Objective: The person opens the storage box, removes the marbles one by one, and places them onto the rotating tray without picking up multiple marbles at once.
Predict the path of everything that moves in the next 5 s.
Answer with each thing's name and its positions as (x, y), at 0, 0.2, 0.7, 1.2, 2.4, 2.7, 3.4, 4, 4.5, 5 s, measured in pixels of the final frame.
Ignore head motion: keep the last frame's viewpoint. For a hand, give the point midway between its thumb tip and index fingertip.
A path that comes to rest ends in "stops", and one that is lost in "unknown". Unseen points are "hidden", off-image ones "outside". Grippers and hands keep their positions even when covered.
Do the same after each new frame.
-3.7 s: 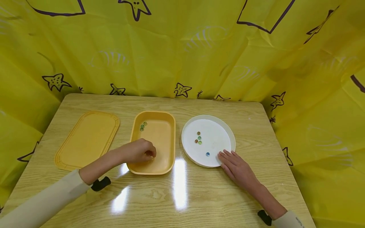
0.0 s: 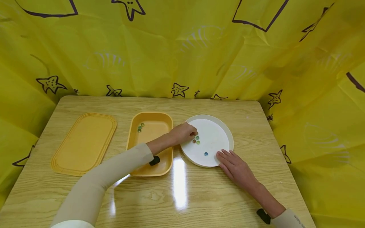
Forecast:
left hand: (197, 137) (196, 137) (197, 137) (198, 136) (153, 129) (150, 128) (146, 128) (144, 129) (145, 129) (158, 129)

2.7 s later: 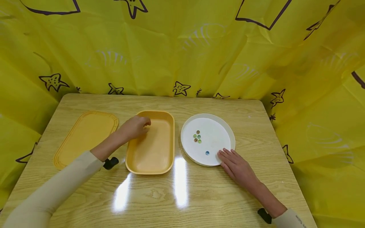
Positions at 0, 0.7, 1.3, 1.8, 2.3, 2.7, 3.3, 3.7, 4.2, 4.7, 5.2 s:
green glass marble: hidden hidden hidden hidden hidden hidden (186, 128) (197, 134) (206, 140) (209, 140) (209, 141)
left hand: (152, 127) (147, 127) (146, 128) (147, 127) (160, 128) (171, 126) (188, 129) (200, 135) (210, 141) (212, 142) (213, 143)

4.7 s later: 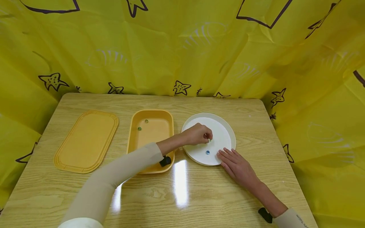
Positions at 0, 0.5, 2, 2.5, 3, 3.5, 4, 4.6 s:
left hand: (213, 142) (214, 143) (211, 146) (212, 145) (203, 137) (172, 129) (152, 130) (148, 128)

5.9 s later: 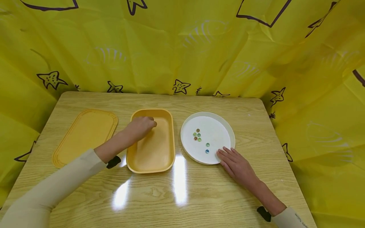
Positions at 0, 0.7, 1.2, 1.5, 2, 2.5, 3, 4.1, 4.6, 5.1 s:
green glass marble: hidden hidden (195, 130) (203, 133) (209, 134) (211, 136) (211, 137) hidden (210, 140) (204, 148)
left hand: (154, 127) (179, 126) (198, 132) (206, 134) (212, 135) (213, 137) (214, 139) (212, 141) (212, 139) (199, 133)

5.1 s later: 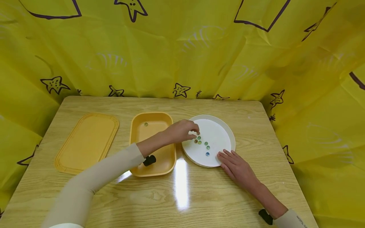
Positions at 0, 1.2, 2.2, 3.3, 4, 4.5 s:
clear greenish glass marble: (146, 124) hidden hidden hidden (186, 131) (200, 134)
left hand: (199, 136) (151, 127) (149, 125) (164, 125) (190, 132) (203, 135)

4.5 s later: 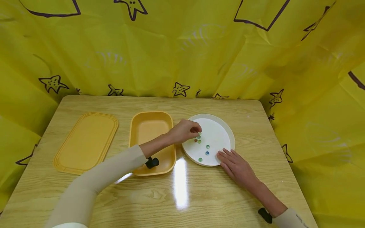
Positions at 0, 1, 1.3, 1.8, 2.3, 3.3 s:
clear greenish glass marble: (200, 134) (206, 136) (207, 138) (206, 139) hidden hidden
left hand: (203, 134) (210, 138) stops

